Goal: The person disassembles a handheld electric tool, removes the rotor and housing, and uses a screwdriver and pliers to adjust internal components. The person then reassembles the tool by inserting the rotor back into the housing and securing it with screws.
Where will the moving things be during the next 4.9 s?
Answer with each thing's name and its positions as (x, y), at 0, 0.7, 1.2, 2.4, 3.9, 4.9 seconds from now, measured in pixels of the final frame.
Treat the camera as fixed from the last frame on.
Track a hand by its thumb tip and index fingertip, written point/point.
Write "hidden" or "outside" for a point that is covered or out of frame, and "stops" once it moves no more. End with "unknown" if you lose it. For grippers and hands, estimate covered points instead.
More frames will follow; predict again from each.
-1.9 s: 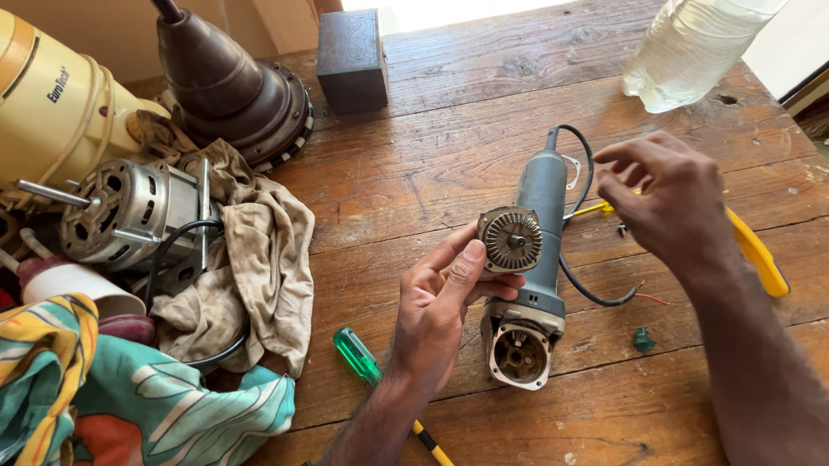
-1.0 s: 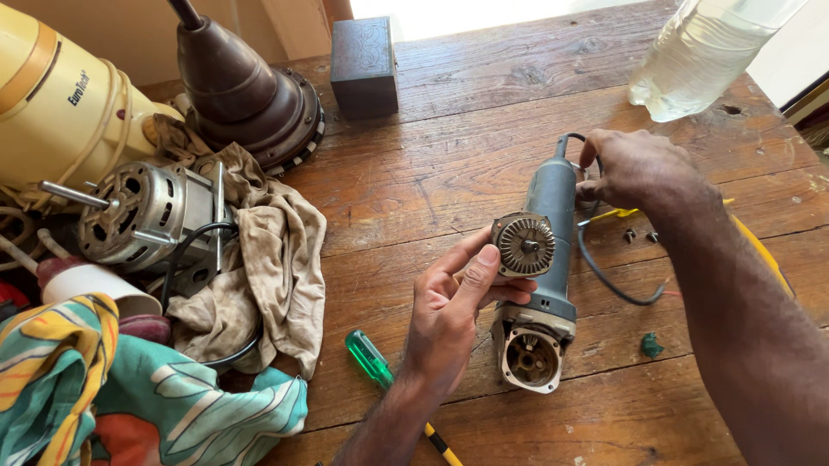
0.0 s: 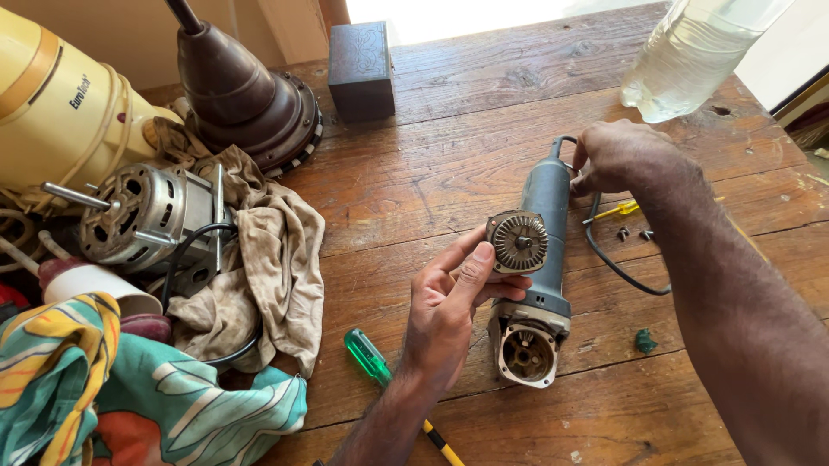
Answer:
thin metal gasket ring: hidden hidden (594, 152) (517, 238) stops
right hand: (570, 198)/(580, 171) (570, 192)/(592, 167) (616, 160)/(632, 129) (548, 288)/(529, 202) (527, 294)/(514, 201) (531, 285)/(518, 210)

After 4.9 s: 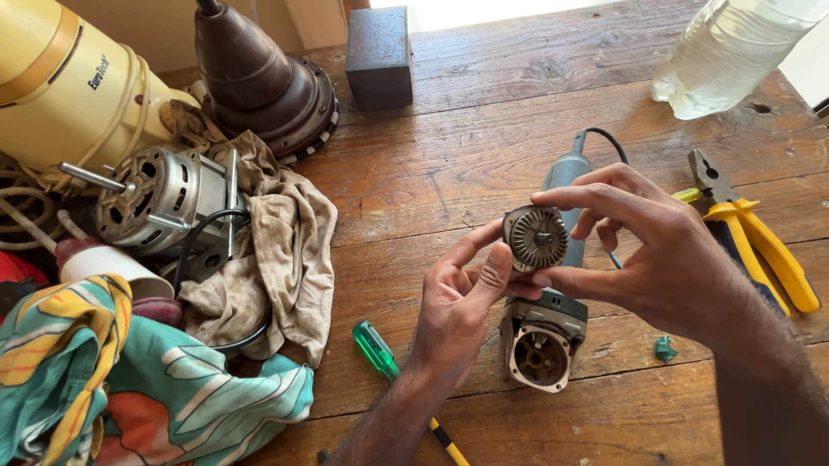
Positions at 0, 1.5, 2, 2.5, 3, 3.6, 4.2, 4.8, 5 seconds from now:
bevel gear and spindle on black square cover plate: (536, 238) (530, 235) (531, 236) (531, 235) (529, 237) (519, 229) (516, 224) (526, 220) (524, 221)
thin metal gasket ring: (535, 237) (528, 235) (530, 236) (529, 235) (527, 237) (518, 229) (516, 225) (526, 223) (524, 222)
left hand: (501, 252)/(515, 225) (496, 246)/(515, 220) (497, 246)/(518, 220) (496, 249)/(519, 222) (494, 244)/(523, 222) (482, 239)/(508, 215) (476, 236)/(510, 221) (504, 255)/(509, 221) (499, 257)/(484, 220)
right hand: (548, 285)/(539, 206) (555, 286)/(548, 197) (580, 241)/(554, 197) (578, 238)/(550, 200) (573, 241)/(547, 204) (550, 284)/(545, 206) (550, 266)/(560, 225) (570, 255)/(575, 227) (574, 250)/(576, 220)

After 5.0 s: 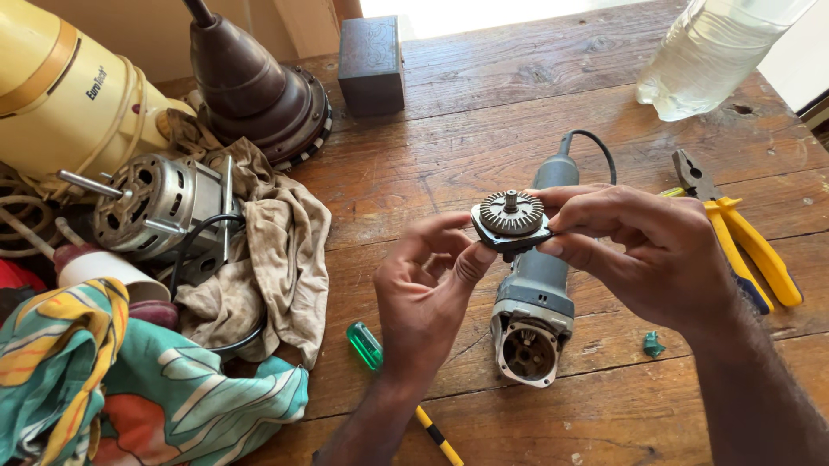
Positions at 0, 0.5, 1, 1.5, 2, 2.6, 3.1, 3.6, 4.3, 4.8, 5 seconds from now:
bevel gear and spindle on black square cover plate: (510, 220) (512, 238) (520, 240) (524, 245) (553, 287) (533, 351) stops
left hand: (486, 256)/(472, 220) (493, 259)/(479, 240) (485, 249)/(487, 246) (487, 246)/(493, 248) (514, 283)/(518, 288) (503, 340)/(502, 343) (502, 340)/(502, 347) (500, 341)/(502, 346) (499, 339)/(501, 344) stops
right hand: (559, 248)/(560, 219) (560, 243)/(553, 222) (556, 224)/(549, 215) (558, 224)/(549, 221) (602, 273)/(584, 259) (576, 338)/(562, 332) (576, 342)/(565, 337) (570, 340)/(564, 329) (570, 345)/(567, 329) stops

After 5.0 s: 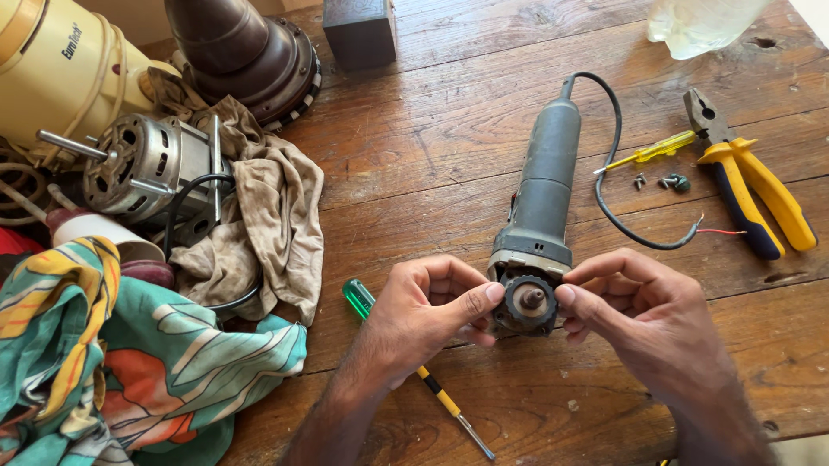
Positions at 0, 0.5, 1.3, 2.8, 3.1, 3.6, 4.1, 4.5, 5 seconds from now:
bevel gear and spindle on black square cover plate: (527, 302) (527, 303) (531, 312) (536, 314) (534, 311) (541, 306) (546, 302) (544, 308) (540, 306)
left hand: (495, 290)/(494, 290) (553, 365)/(527, 263) (541, 360)/(529, 281) (551, 369)/(535, 282) (548, 369)/(517, 252) (549, 349)/(506, 223) (549, 347)/(512, 228) (547, 346)/(512, 232) (550, 352)/(510, 227)
right hand: (570, 298)/(568, 281) (588, 148)/(592, 145) (548, 205)/(560, 178) (535, 222)/(539, 191) (543, 242)/(547, 215) (578, 340)/(521, 291) (582, 341)/(533, 296) (584, 342)/(537, 299) (574, 339)/(530, 304)

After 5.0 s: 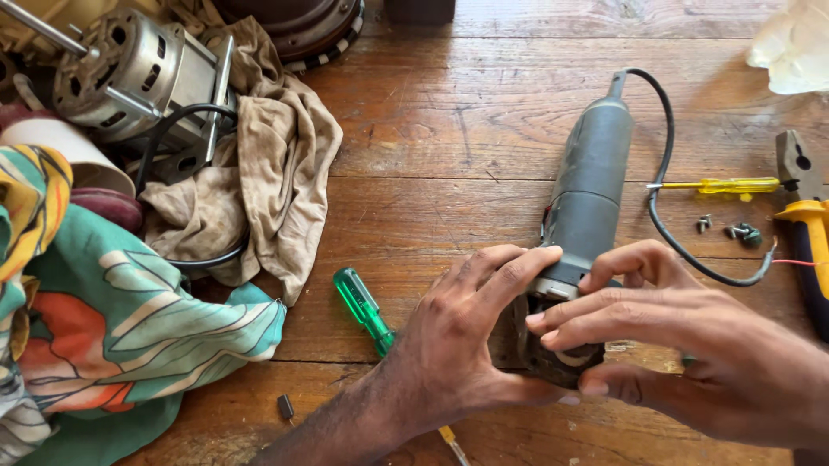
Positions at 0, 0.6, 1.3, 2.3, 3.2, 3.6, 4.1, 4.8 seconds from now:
bevel gear and spindle on black square cover plate: (567, 349) (563, 346) (531, 251) (530, 255) (538, 251) stops
grey angle grinder body with black cord: (584, 221) (582, 221) (578, 161) (577, 163) (587, 163) (581, 160) stops
pliers with yellow and blue handles: (808, 220) (808, 220) (808, 220) (808, 220) outside (688, 271) (672, 273) (640, 306)
left hand: (566, 405)/(552, 248) (544, 342)/(523, 266) (518, 304)/(495, 193) (515, 288)/(525, 222) (545, 296)/(536, 222) (544, 294)/(527, 224) (544, 295)/(527, 226) (500, 238)/(507, 215)
right hand: (601, 400)/(557, 345) (606, 285)/(617, 184) (531, 316)/(545, 227) (528, 292)/(551, 234) (796, 245)/outside (726, 300)/(704, 314) (695, 315)/(687, 323) (674, 356)/(690, 360)

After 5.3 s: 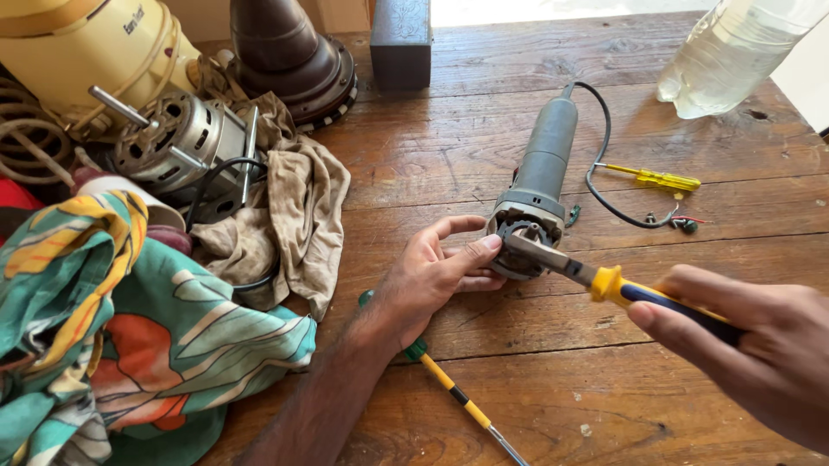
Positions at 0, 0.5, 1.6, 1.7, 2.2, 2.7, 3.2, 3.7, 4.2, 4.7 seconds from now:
bevel gear and spindle on black square cover plate: (521, 247) (518, 245) (517, 246) (518, 246) (519, 248) (516, 248) (513, 259) (527, 298) (531, 311) (530, 324)
grey angle grinder body with black cord: (540, 173) (539, 172) (542, 172) (543, 172) (549, 174) (550, 176) (543, 181) (533, 203) (534, 214) (534, 224)
pliers with yellow and blue handles: (623, 291) (645, 283) (760, 222) (784, 211) (775, 211) outside outside outside hidden hidden
small metal screw: (650, 217) (650, 217) (650, 217) (650, 217) (650, 217) (650, 217) (647, 227) (685, 223) hidden hidden
left hand: (491, 240)/(487, 226) (493, 239)/(487, 225) (487, 240)/(476, 226) (491, 239)/(480, 225) (545, 293)/(509, 216) (533, 289)/(505, 222) (530, 298)/(502, 230) (548, 337)/(512, 267) (519, 317)/(510, 277) (509, 327)/(511, 296)
right hand: (648, 320)/(667, 327) (664, 337)/(684, 292) (753, 257)/(761, 247) (767, 247)/(770, 243) (765, 233)/(801, 224) (689, 202)/(675, 186) (657, 231)/(649, 212) (679, 247)/(689, 226) (617, 316)/(622, 298) (621, 343)/(628, 328)

